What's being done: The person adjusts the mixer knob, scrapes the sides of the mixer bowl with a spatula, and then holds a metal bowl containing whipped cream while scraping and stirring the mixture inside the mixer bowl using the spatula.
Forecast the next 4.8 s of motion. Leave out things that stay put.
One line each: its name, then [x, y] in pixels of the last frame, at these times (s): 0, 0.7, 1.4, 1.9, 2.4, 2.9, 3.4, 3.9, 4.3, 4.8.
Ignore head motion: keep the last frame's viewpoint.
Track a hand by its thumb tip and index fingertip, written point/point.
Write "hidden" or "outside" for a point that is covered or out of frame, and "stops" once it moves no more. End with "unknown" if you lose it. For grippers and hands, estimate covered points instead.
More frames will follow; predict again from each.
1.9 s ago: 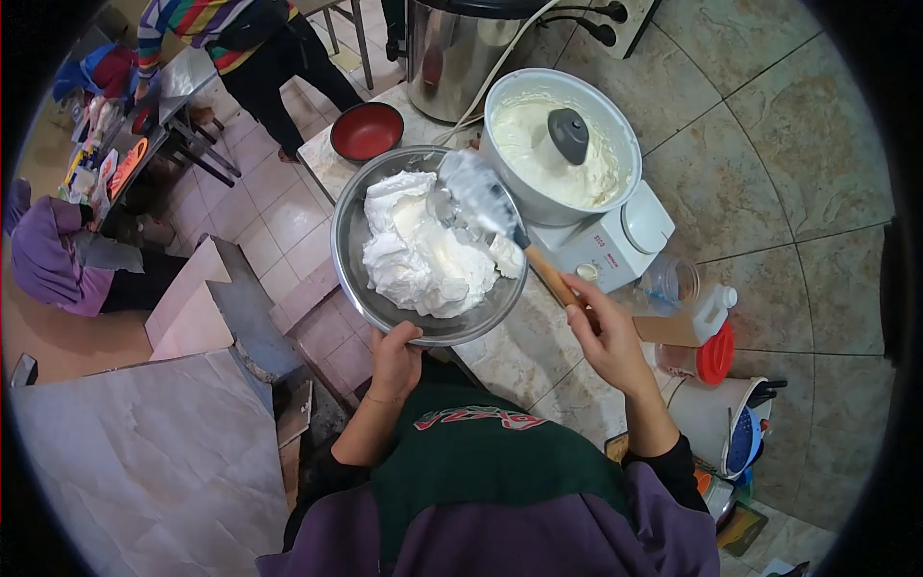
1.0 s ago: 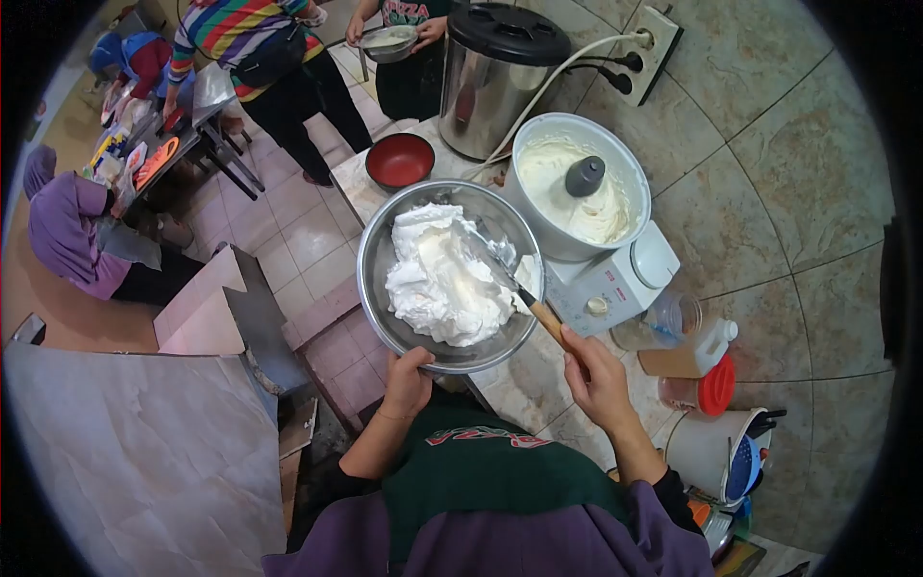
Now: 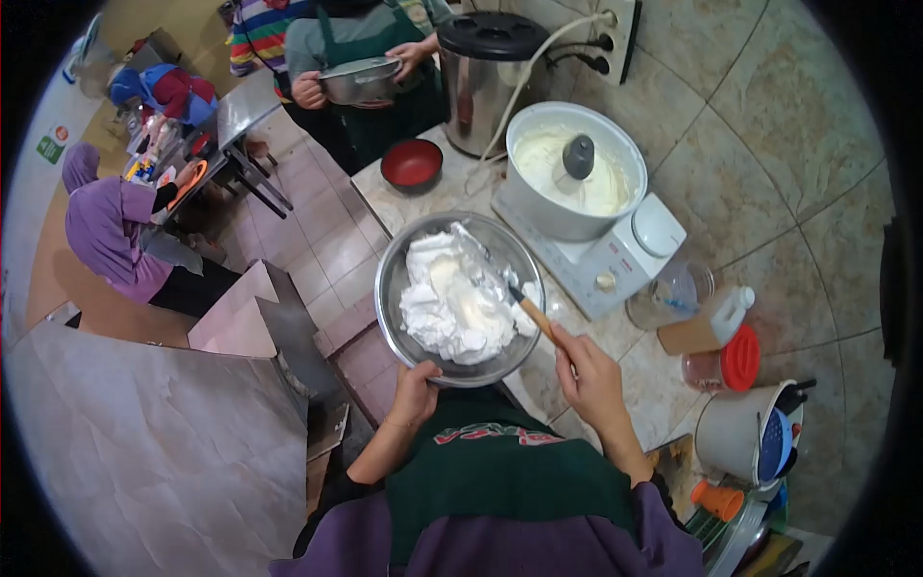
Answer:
stainless steel bowl of whipped cream: [460, 299] [450, 257] [454, 275] [466, 277] [469, 276] [469, 276] [474, 289] [478, 301] stops
spatula with wooden handle: [516, 294] [513, 306] [505, 307] [543, 261] [593, 188] [546, 241] [525, 283] [527, 292] stops
left hand: [437, 367]/[431, 337] [438, 339]/[415, 304] [439, 349]/[424, 315] [442, 341]/[445, 314] [444, 341]/[445, 313] [445, 343]/[434, 310] [440, 358]/[429, 322] [442, 367]/[425, 327] stops
right hand: [562, 357]/[557, 326] [544, 354]/[542, 331] [538, 355]/[528, 338] [582, 319]/[571, 296] [624, 245]/[622, 217] [594, 291]/[589, 267] [558, 324]/[553, 304] [560, 335]/[556, 317] stops

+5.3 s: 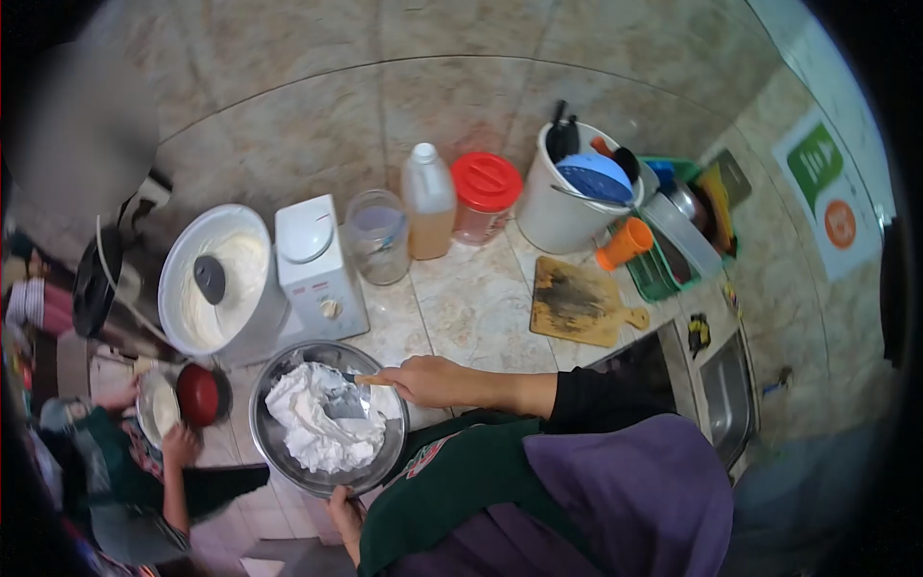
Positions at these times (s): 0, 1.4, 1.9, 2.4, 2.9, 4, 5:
stainless steel bowl of whipped cream: [329, 418] [317, 422] [298, 413] [310, 407] [310, 419] [308, 424] [301, 427]
spatula with wooden handle: [361, 379] [338, 384] [313, 372] [316, 381] [318, 394] [326, 392] [326, 386]
left hand: [344, 485]/[337, 478] [339, 480]/[323, 469] [334, 476]/[300, 463] [332, 473]/[303, 454] [336, 483]/[296, 463] [325, 485]/[279, 465] [321, 485]/[301, 467]
right hand: [400, 388]/[387, 380] [377, 381]/[364, 374] [363, 369]/[346, 362] [362, 371]/[343, 365] [361, 383]/[345, 381] [364, 382]/[348, 380] [364, 373]/[349, 373]

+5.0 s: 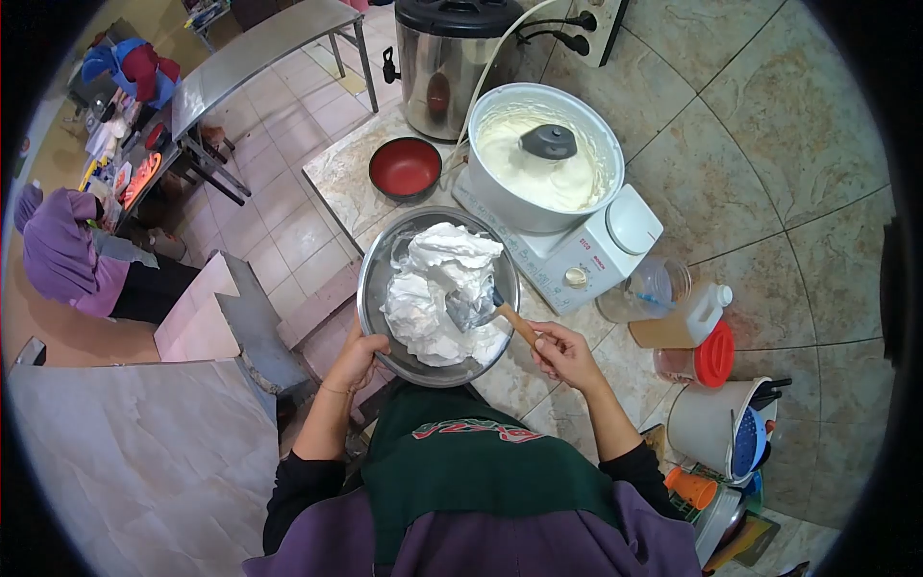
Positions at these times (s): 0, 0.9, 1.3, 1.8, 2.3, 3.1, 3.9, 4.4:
spatula with wooden handle: [500, 306] [566, 190] [588, 189] [617, 209] [617, 249] [626, 227] [630, 232] [647, 209]
left hand: [387, 346]/[390, 312] [388, 346]/[393, 318] [395, 342]/[401, 319] [400, 342]/[404, 323] [402, 347]/[407, 324] [404, 336]/[416, 324] stops
right hand: [537, 341]/[526, 324] [597, 255]/[598, 228] [607, 256]/[605, 234] [626, 286]/[619, 262] [622, 326]/[619, 298] [630, 307]/[628, 278] [634, 312]/[633, 284] [653, 291]/[660, 261]

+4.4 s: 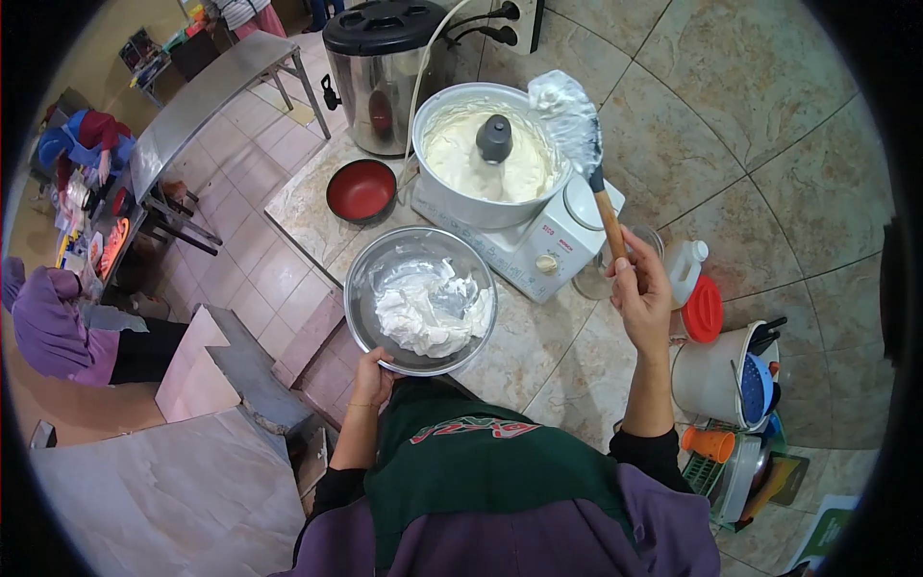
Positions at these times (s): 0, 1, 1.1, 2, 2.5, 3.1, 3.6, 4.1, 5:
spatula with wooden handle: [597, 185] [456, 90] [443, 88] [540, 118] [535, 178] [481, 157] [450, 108] [506, 95] [541, 141]
right hand: [619, 263]/[621, 232] [512, 57]/[472, 71] [488, 54]/[454, 72] [564, 115]/[579, 107] [554, 156]/[563, 154] [534, 124]/[545, 138] [485, 115]/[501, 117] [559, 109]/[566, 124] [574, 225]/[578, 186]

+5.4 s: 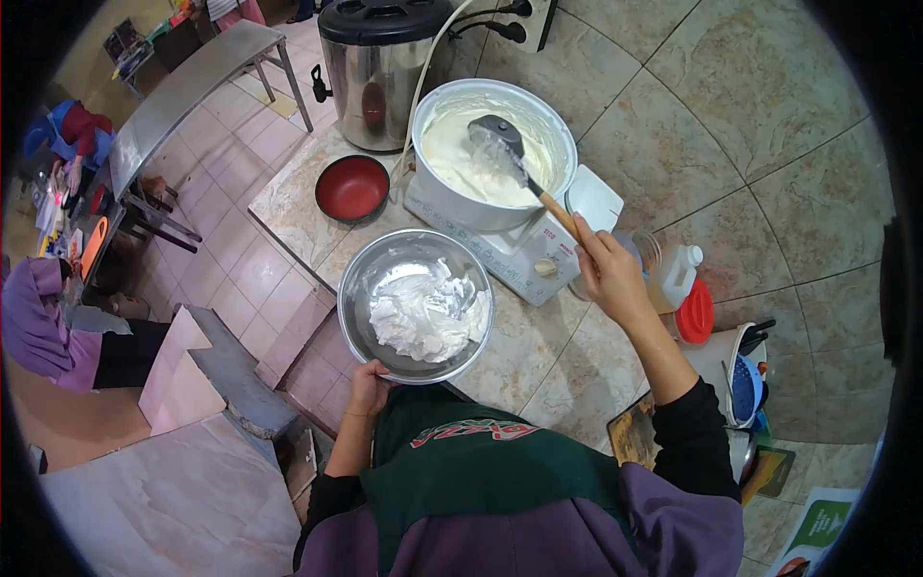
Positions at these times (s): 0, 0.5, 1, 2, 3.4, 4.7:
stainless steel bowl of whipped cream: [415, 306] [415, 306] [416, 307] [415, 307] [472, 331] [472, 331]
spatula with wooden handle: [535, 189] [528, 198] [527, 200] [576, 183] [625, 203] [646, 229]
left hand: [382, 367]/[395, 355] [382, 366]/[395, 355] [383, 367]/[395, 352] [383, 367]/[396, 348] [415, 340]/[413, 330] [554, 281]/[544, 274]
right hand: [580, 254]/[576, 216] [579, 252]/[571, 218] [578, 253]/[568, 220] [594, 253]/[599, 225] [620, 278]/[623, 249] [638, 314]/[644, 281]

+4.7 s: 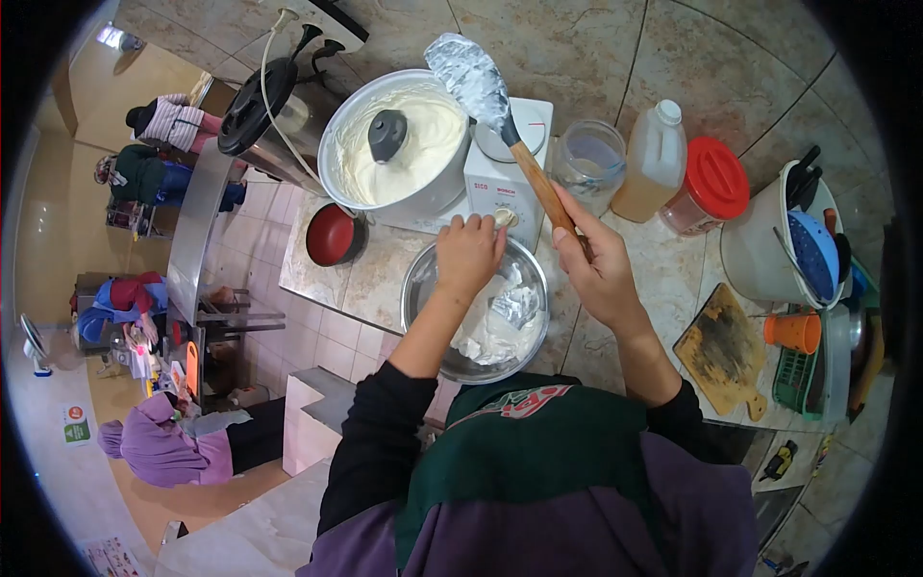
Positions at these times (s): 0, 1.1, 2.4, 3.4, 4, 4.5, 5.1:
spatula with wooden handle: [512, 137] [485, 146] [447, 134] [429, 110] [427, 121] [422, 136] [413, 127]
left hand: [501, 231]/[487, 230] [510, 222]/[501, 226] [382, 375]/[381, 376] [391, 383]/[386, 379] [411, 378]/[403, 366] [428, 365]/[423, 347] [427, 361]/[422, 340]
right hand: [559, 236]/[554, 192] [538, 240]/[532, 191] [507, 100]/[480, 118] [493, 78]/[456, 87] [479, 99]/[473, 100] [461, 107]/[453, 110] [455, 94]/[446, 103]

